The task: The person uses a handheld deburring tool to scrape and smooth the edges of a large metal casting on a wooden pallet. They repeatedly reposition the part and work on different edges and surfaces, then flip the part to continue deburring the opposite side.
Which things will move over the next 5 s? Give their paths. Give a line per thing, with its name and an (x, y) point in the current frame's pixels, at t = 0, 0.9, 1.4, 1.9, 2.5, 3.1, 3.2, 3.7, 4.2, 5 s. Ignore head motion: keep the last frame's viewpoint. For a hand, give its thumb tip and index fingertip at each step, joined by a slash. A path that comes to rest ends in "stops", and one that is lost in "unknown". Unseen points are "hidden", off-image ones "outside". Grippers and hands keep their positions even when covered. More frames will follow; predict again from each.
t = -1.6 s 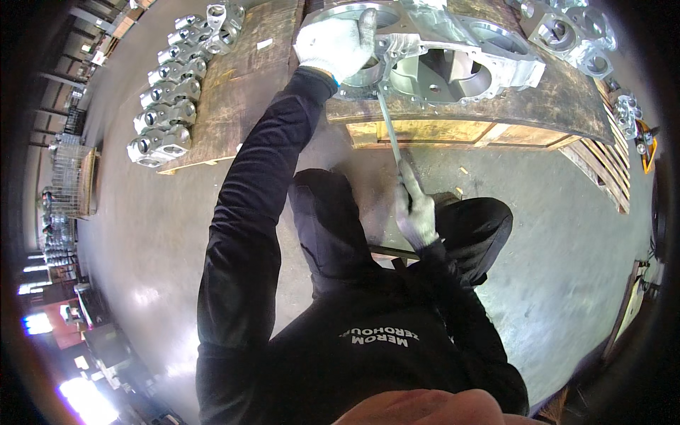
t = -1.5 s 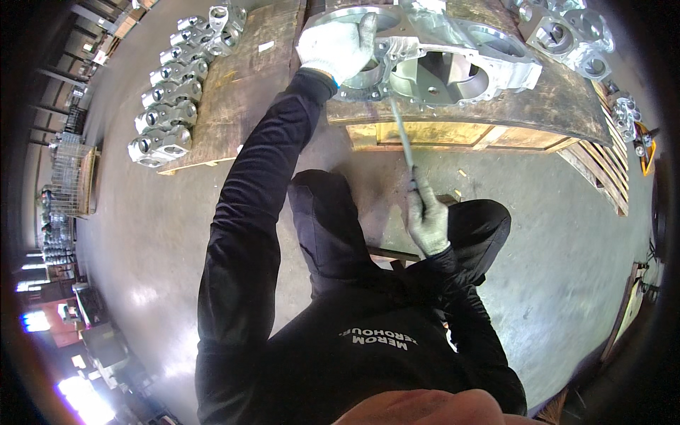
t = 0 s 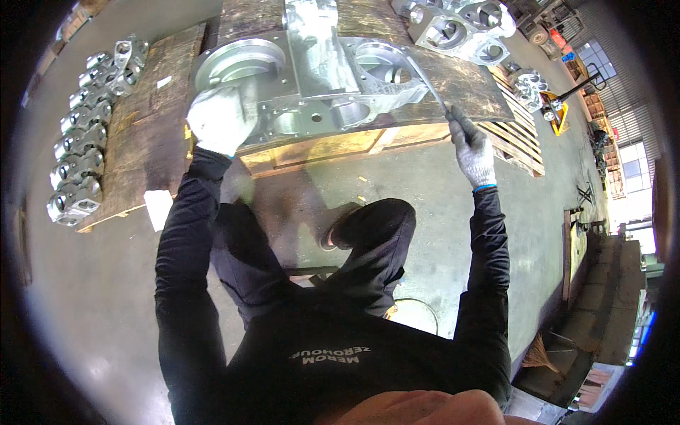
large silver metal casting: (317, 80) (321, 79) (318, 75) (307, 71) (291, 75) (294, 71) (298, 70) (295, 74) (288, 70) (283, 68)
hand file with green-black handle: (437, 98) (434, 91) (417, 56) (422, 46) (397, 41) (368, 38) (368, 36) (343, 34) (308, 34) (297, 31)
left hand: (251, 84)/(235, 99) (239, 88)/(234, 95) (245, 89)/(240, 96) (251, 88)/(243, 97) (260, 86)/(252, 96) (265, 81)/(254, 97) (262, 82)/(253, 97) (274, 79)/(262, 102) (274, 83)/(266, 96) (275, 84)/(268, 96)
right hand: (454, 124)/(454, 110) (446, 116)/(443, 101) (432, 77)/(428, 67) (427, 53)/(426, 49) (408, 55)/(410, 52) (376, 48)/(381, 42) (381, 46)/(391, 46) (354, 41)/(349, 30) (312, 40)/(308, 30) (305, 35)/(302, 28)

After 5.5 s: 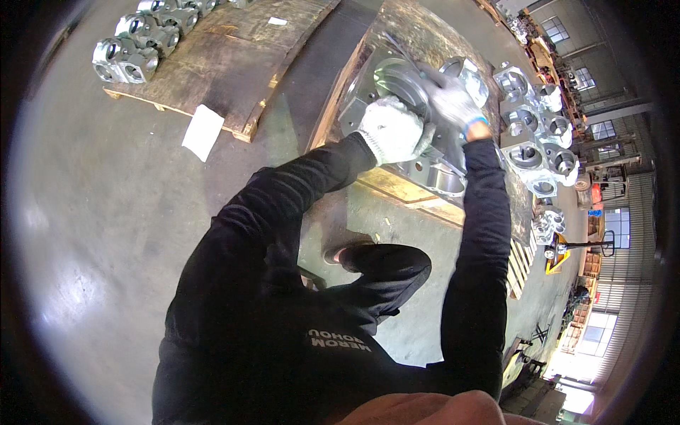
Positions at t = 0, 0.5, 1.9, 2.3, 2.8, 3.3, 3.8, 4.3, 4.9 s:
large silver metal casting: (438, 130) (442, 130) (440, 134) (436, 145) (437, 153) (437, 153) (453, 147) stops
hand file with green-black handle: (411, 60) (414, 61) (382, 66) (369, 85) (365, 100) (342, 145) (334, 140) (335, 134) (410, 242)
left hand: (419, 133)/(407, 129) (426, 134)/(409, 133) (428, 129)/(410, 129) (423, 154)/(422, 124) (375, 182)/(391, 157) (381, 80)/(377, 69) (407, 109)/(383, 101) (405, 107)/(382, 101) (397, 114)/(387, 92)
right hand: (430, 83)/(425, 67) (417, 81)/(410, 65) (407, 83)/(394, 70) (403, 103)/(383, 86) (394, 116)/(377, 96) (356, 168)/(356, 155) (346, 151)/(330, 146) (349, 137)/(332, 137) (411, 249)/(404, 230)

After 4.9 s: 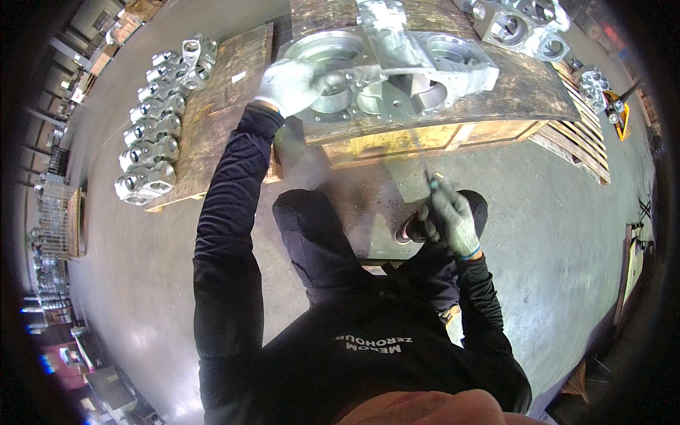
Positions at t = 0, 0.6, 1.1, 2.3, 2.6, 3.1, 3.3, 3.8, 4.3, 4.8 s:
hand file with green-black handle: (431, 182) (416, 52) (390, 75) (374, 111) (387, 160) (494, 68) (488, 61) (477, 67) (455, 52) (470, 75)
left hand: (335, 82)/(320, 72) (324, 66)/(315, 58) (322, 68)/(318, 57) (332, 62)/(321, 52) (334, 61)/(320, 49) (330, 58)/(315, 54) (331, 57)/(318, 54) (336, 56)/(322, 51) (340, 56)/(324, 53) (341, 54)/(325, 50)
right hand: (432, 189)/(422, 174) (427, 88)/(426, 69) (396, 104)/(397, 78) (382, 148)/(384, 125) (404, 191)/(403, 167) (497, 93)/(498, 76) (491, 88)/(492, 71) (483, 89)/(484, 68) (466, 87)/(464, 67) (476, 88)/(470, 69)

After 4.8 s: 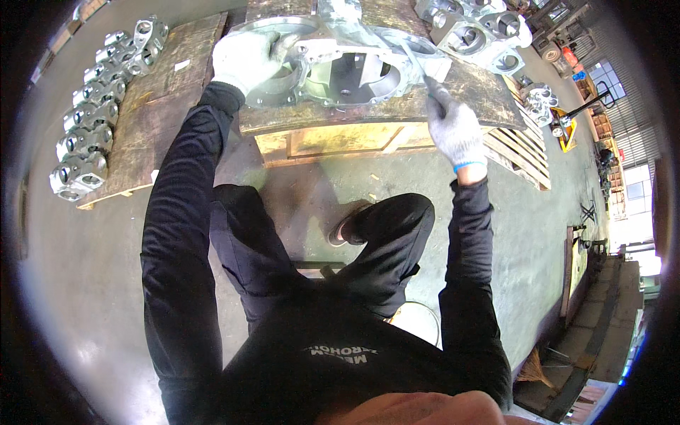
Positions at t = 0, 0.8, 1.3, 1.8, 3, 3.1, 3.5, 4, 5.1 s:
large silver metal casting: (342, 58) (346, 72) (346, 72) (346, 72) (346, 72) (361, 71) (339, 66) (331, 61) (343, 52)
hand file with green-black handle: (424, 75) (364, 137) (372, 115) (366, 127) (359, 136) (354, 120) (337, 89) (332, 84) (350, 91)
left hand: (293, 41)/(277, 36) (338, 131)/(335, 133) (368, 101)/(374, 116) (369, 116)/(370, 136) (325, 87)/(310, 80) (305, 57)/(290, 45) (279, 30)/(264, 35) (282, 25)/(265, 35) (258, 80)/(248, 78)
right hand: (429, 89)/(425, 71) (378, 168)/(378, 147) (384, 135)/(379, 118) (388, 149)/(380, 134) (357, 162)/(370, 136) (350, 146)/(358, 129) (333, 99)/(324, 95) (324, 103)/(325, 91) (358, 106)/(360, 90)

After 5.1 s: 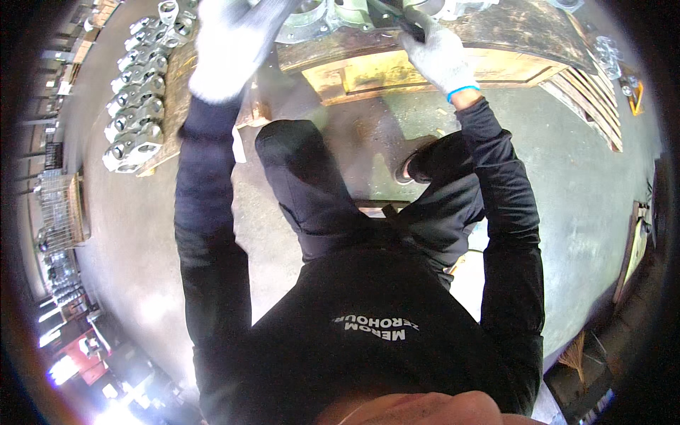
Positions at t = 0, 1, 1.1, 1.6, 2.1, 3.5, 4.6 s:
large silver metal casting: (356, 13) (356, 13) (356, 13) (356, 13) (356, 13) outside outside
hand file with green-black handle: (391, 14) hidden hidden outside outside (468, 48) (434, 17)
left hand: (279, 16)/(272, 18) (337, 121)/(335, 97) (334, 117)/(331, 90) (293, 67)/(261, 13) outside outside outside
right hand: (403, 28)/(403, 12) (426, 13)/(422, 7) (425, 15)/(422, 10) (423, 12)/(418, 5) (447, 35)/(436, 22) (471, 65)/(476, 56) (429, 45)/(432, 28)

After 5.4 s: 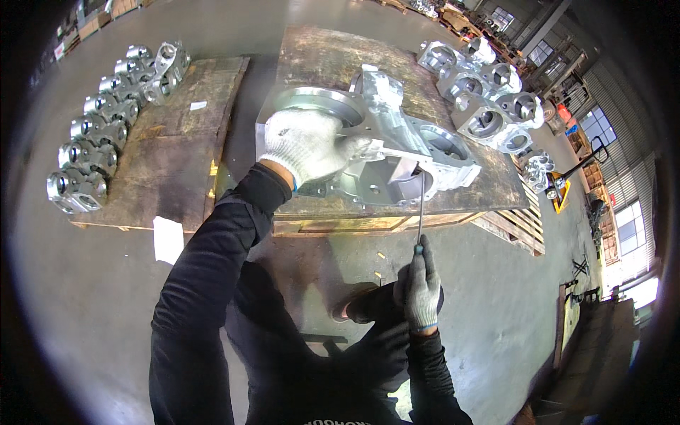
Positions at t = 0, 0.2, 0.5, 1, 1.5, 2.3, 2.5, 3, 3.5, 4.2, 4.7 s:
large silver metal casting: (377, 140) (384, 151) (388, 159) (390, 153) (396, 153) (423, 158) (416, 157) (421, 160) (399, 151) stops
hand file with green-black handle: (420, 232) (420, 213) (423, 220) (422, 194) (417, 209) (411, 196) (409, 214) (418, 212) (420, 216) (419, 210) (412, 223)
left hand: (364, 146)/(328, 140) (376, 162)/(336, 157) (390, 175)/(340, 171) (385, 173)/(335, 165) (379, 174)/(332, 169) (357, 170)/(325, 155) (351, 169)/(321, 155) (364, 168)/(332, 155) (379, 171)/(333, 162) (374, 173)/(331, 161) (352, 163)/(314, 150)
right hand: (417, 259)/(418, 240) (422, 241)/(418, 225) (424, 236)/(419, 222) (409, 231)/(418, 203) (419, 222)/(416, 206) (412, 221)/(410, 203) (413, 225)/(414, 205) (415, 228)/(414, 208) (423, 230)/(415, 216) (423, 232)/(419, 212) (412, 244)/(408, 228)

